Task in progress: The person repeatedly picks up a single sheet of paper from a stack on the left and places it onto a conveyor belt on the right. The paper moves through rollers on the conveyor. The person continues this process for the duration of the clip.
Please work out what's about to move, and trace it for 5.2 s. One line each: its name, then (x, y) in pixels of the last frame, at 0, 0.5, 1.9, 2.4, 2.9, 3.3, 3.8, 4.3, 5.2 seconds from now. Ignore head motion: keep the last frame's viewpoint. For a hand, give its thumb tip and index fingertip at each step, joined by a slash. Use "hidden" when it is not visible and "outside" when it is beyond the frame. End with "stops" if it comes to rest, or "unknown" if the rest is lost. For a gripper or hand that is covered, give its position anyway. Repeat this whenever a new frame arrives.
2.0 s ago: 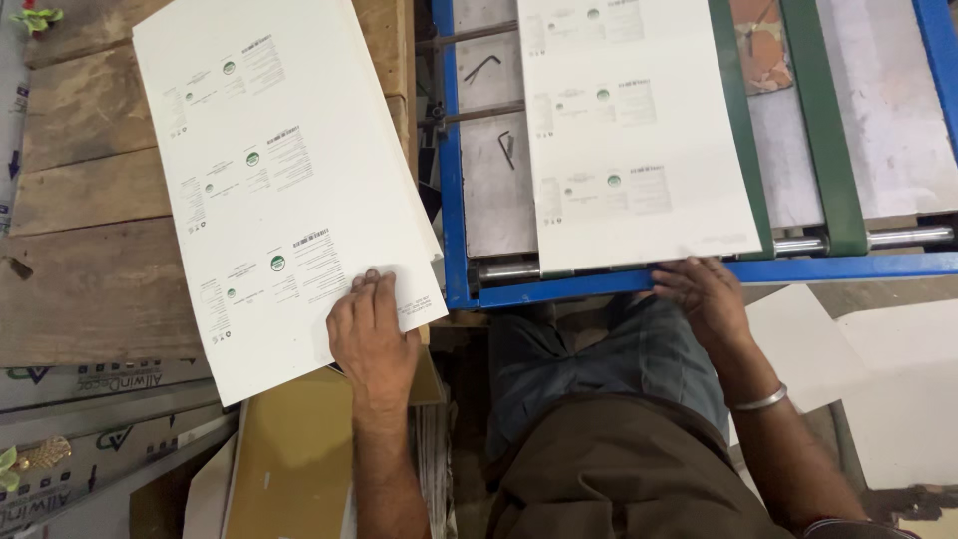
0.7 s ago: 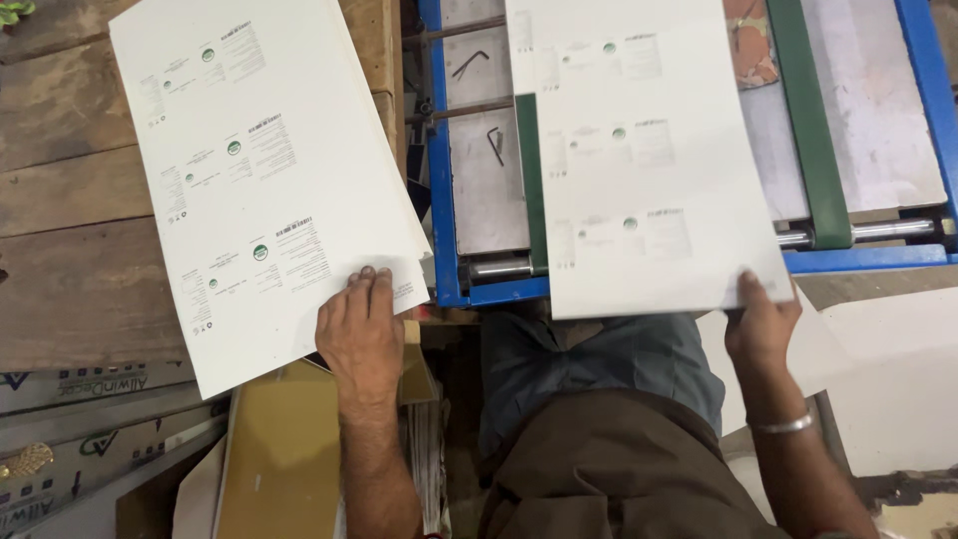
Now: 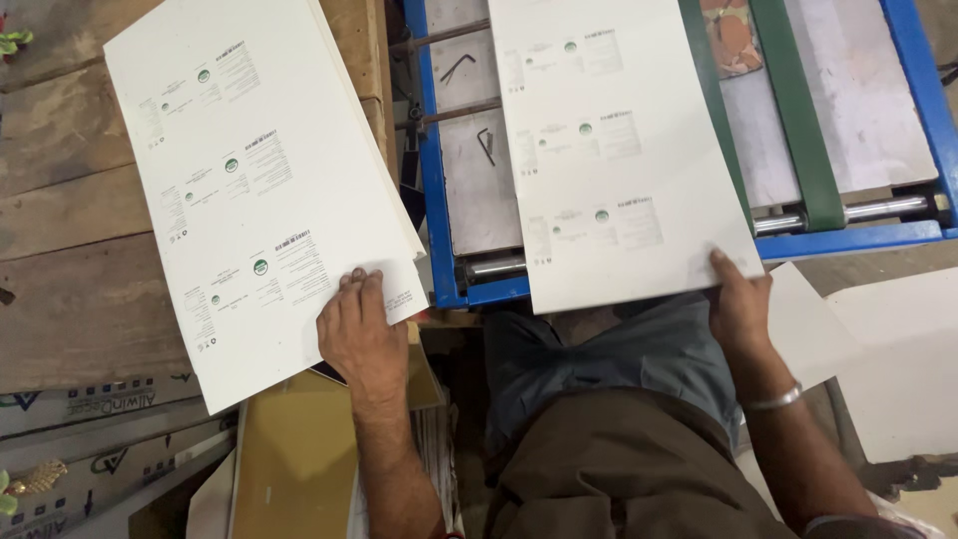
white printed paper sheet: (617, 132) (628, 79) (628, 79) (628, 79) (628, 79) (628, 79) hidden hidden hidden
white printed paper sheet: (263, 180) (254, 189) (626, 197) (603, 133) (580, 83) (623, 28) (593, 30) (593, 30) hidden
white printed paper sheet: hidden hidden (252, 175) (252, 175) (252, 175) (252, 175) (235, 209) (554, 102) (619, 68)
white printed paper sheet: hidden hidden hidden hidden hidden hidden hidden (267, 169) (267, 192)
left hand: (388, 292)/(373, 274) (365, 319)/(353, 279) (360, 289)/(354, 277) (355, 304)/(346, 290) unknown
right hand: (715, 252)/(717, 237) (694, 256)/(675, 250) (743, 319)/(747, 302) (708, 224)/(698, 219) (688, 240)/(693, 220) (601, 142)/(629, 101) (588, 166)/(586, 138) (688, 196)/(696, 182) (685, 189)/(678, 178)

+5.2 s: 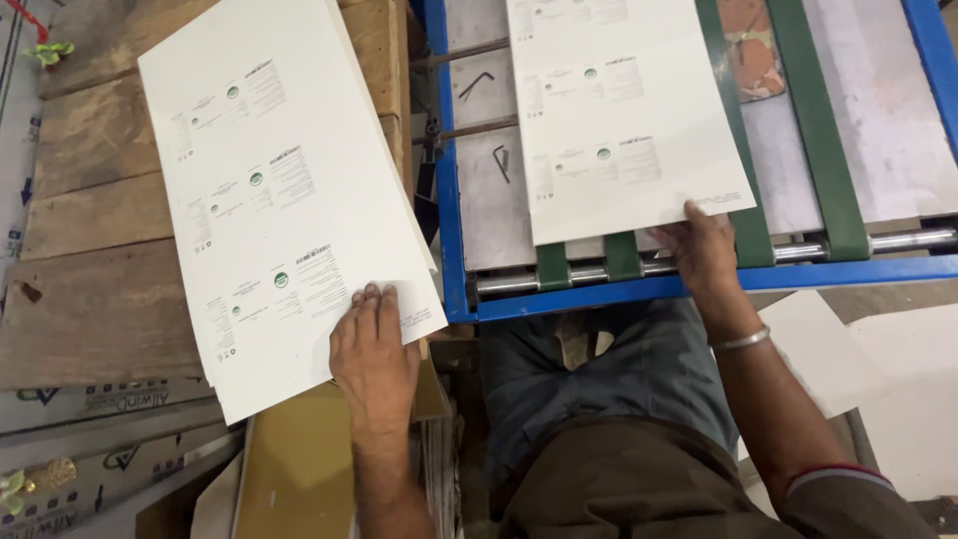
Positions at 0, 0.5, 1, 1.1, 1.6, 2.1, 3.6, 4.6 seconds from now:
white printed paper sheet: (626, 90) (500, 90) (500, 90) (500, 90) (500, 90) hidden hidden hidden
white printed paper sheet: (287, 195) (413, 201) (648, 117) (640, 131) (628, 179) (625, 115) (512, 52) hidden
white printed paper sheet: hidden (277, 203) (277, 203) (277, 203) (277, 203) (279, 192) (649, 170) (614, 112)
white printed paper sheet: hidden hidden hidden hidden hidden hidden (283, 164) (230, 217)
left hand: (406, 330)/(387, 290) (544, 318)/(516, 264) (391, 295)/(381, 265) (396, 308)/(384, 275) (399, 310)/(373, 284) (396, 316)/(375, 289) (396, 307)/(364, 281) (348, 308)/(338, 261)
right hand: (689, 207)/(682, 197) (561, 286)/(542, 259) (742, 214)/(762, 191) (742, 238)/(759, 213) (728, 311)/(733, 298) (691, 249)/(674, 246) (749, 304)/(749, 294) (683, 258)/(668, 248)

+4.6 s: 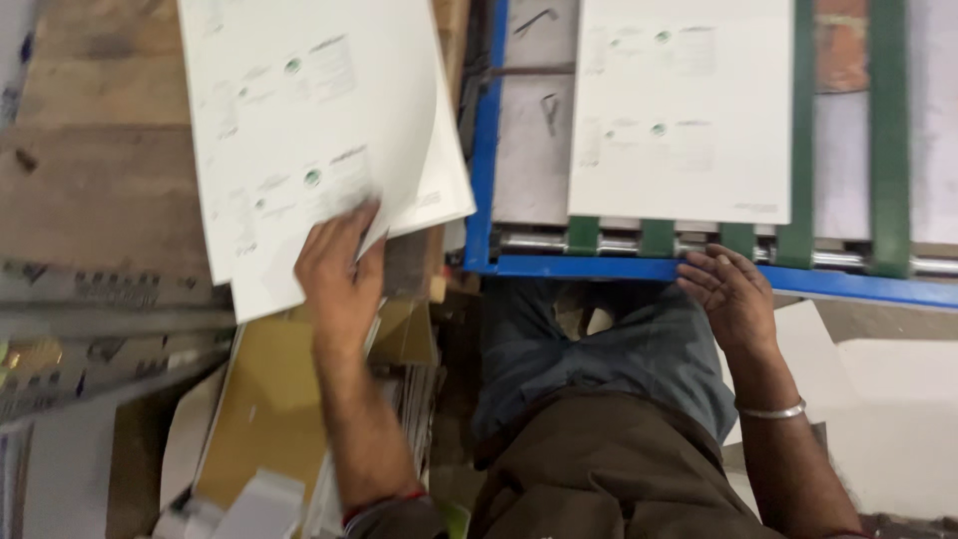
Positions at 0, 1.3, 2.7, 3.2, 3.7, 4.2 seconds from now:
white printed paper sheet: (314, 120) (694, 155) (802, 42) (802, 42) hidden hidden
white printed paper sheet: hidden (327, 119) (427, 139) (655, 123) (691, 163) (692, 119)
left hand: (380, 250)/(379, 198) (443, 246)/(430, 209) (547, 285)/(542, 235) (438, 243)/(411, 199) (428, 245)/(422, 215) (430, 254)/(421, 220)
right hand: (722, 255)/(707, 243) (774, 304)/(781, 286) (619, 285)/(594, 255) (791, 226)/(801, 205) (770, 321)/(774, 307) (754, 263)/(743, 258)

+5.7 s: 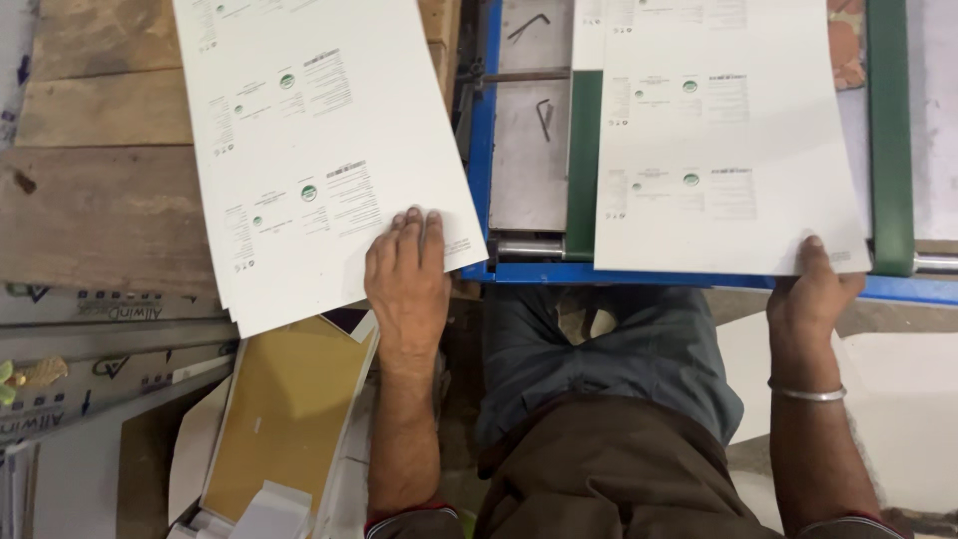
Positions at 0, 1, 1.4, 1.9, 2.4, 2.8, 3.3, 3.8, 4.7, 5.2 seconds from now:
white printed paper sheet: (724, 112) (714, 97) (707, 76) (707, 76) (707, 76) hidden hidden hidden hidden hidden
white printed paper sheet: (326, 135) (343, 110) (318, 126) (555, 131) (718, 124) (691, 170) (695, 106) (696, 82) (696, 82) hidden
white printed paper sheet: hidden hidden hidden (318, 134) (318, 134) (318, 134) (338, 111) (339, 119) (744, 110) (722, 156)
left hand: (430, 244)/(430, 213) (445, 253)/(429, 227) (412, 264)/(407, 216) (554, 276)/(523, 220) (435, 251)/(436, 206) (448, 259)/(422, 220) (447, 265)/(423, 228) (424, 272)/(415, 224) (431, 250)/(424, 222) (438, 259)/(422, 227)
right hand: (809, 242)/(833, 219) (754, 237)/(745, 227) (707, 256)/(689, 242) (681, 224)/(689, 192) (801, 261)/(817, 235) (766, 326)/(772, 318) (758, 242)/(752, 233) (672, 277)/(648, 258) (808, 251)/(824, 230) (770, 324)/(763, 320)

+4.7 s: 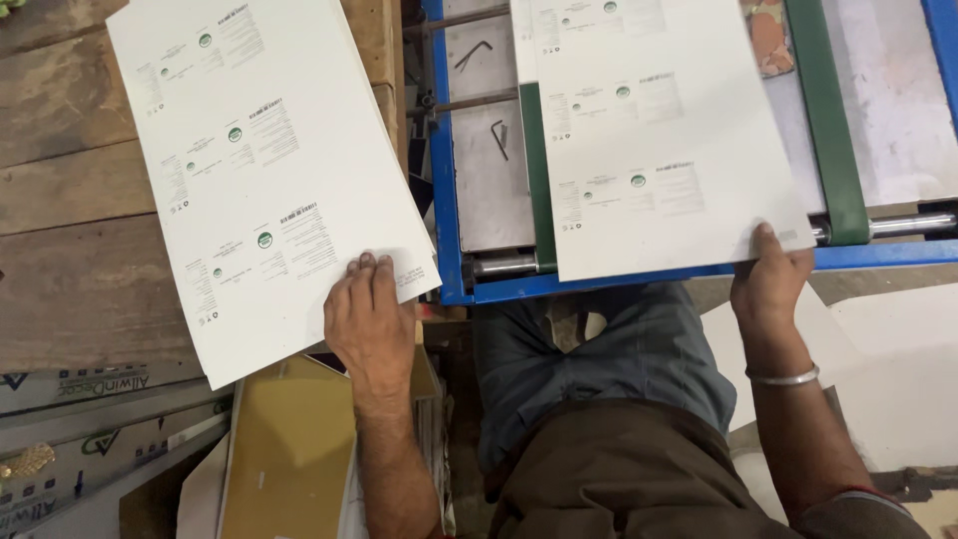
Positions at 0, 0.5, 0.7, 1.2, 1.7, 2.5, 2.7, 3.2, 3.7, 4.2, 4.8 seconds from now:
white printed paper sheet: (662, 112) (644, 160) (635, 133) (643, 90) (643, 90) (643, 90) hidden hidden hidden hidden hidden
white printed paper sheet: (269, 157) (269, 157) (276, 159) (254, 169) (547, 141) (653, 138) (646, 153) (643, 115) (598, 110) hidden hidden
white printed paper sheet: hidden hidden hidden hidden (269, 142) (269, 142) (269, 142) (290, 150) (326, 212) (592, 170) (658, 179)
left hand: (396, 282)/(383, 257) (404, 290)/(382, 262) (403, 295)/(385, 262) (372, 296)/(362, 261) (587, 390)/(553, 304) (517, 359)/(495, 348) (425, 269)/(387, 238) (406, 282)/(388, 242) (453, 286)/(432, 237) (542, 369)/(526, 356) (542, 384)/(531, 393)
right hand: (761, 228)/(773, 205) (739, 303)/(733, 299) (734, 264)/(727, 262) (645, 258)/(628, 250) (679, 233)/(683, 215) (753, 270)/(765, 249) (747, 292)/(755, 273) (730, 227)/(726, 215) (604, 305)/(581, 283) (728, 224)/(738, 189) (748, 307)/(755, 289)

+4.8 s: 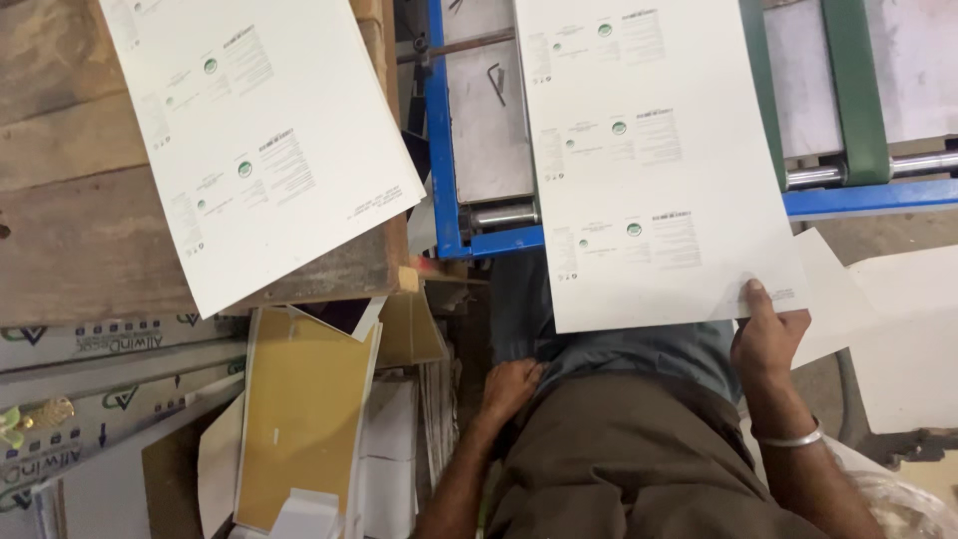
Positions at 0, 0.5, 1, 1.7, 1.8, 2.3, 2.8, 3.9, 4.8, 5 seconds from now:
white printed paper sheet: (653, 147) (679, 108) (656, 1) (656, 1) (656, 1) (656, 1) hidden hidden hidden hidden
white printed paper sheet: (257, 120) (257, 120) (256, 125) (278, 124) (286, 128) (551, 100) (634, 116) (611, 27) (611, 27) hidden
white printed paper sheet: hidden hidden hidden hidden hidden (253, 125) (253, 125) (312, 142) (665, 80) (645, 115)
left hand: (543, 364)/(533, 373) (430, 262)/(396, 235) (368, 256)/(363, 234) (376, 258)/(369, 229) (388, 256)/(384, 232) (467, 254)/(421, 209) (401, 255)/(375, 232) (454, 272)/(432, 226) (391, 251)/(372, 228) (394, 255)/(373, 229)
right hand: (752, 282)/(760, 263) (729, 222)/(728, 210) (649, 344)/(650, 330) (617, 311)/(600, 292) (583, 295)/(555, 264) (732, 166)/(736, 152) (742, 253)/(745, 236) (577, 258)/(551, 238) (748, 213)/(758, 198) (739, 256)/(744, 249)

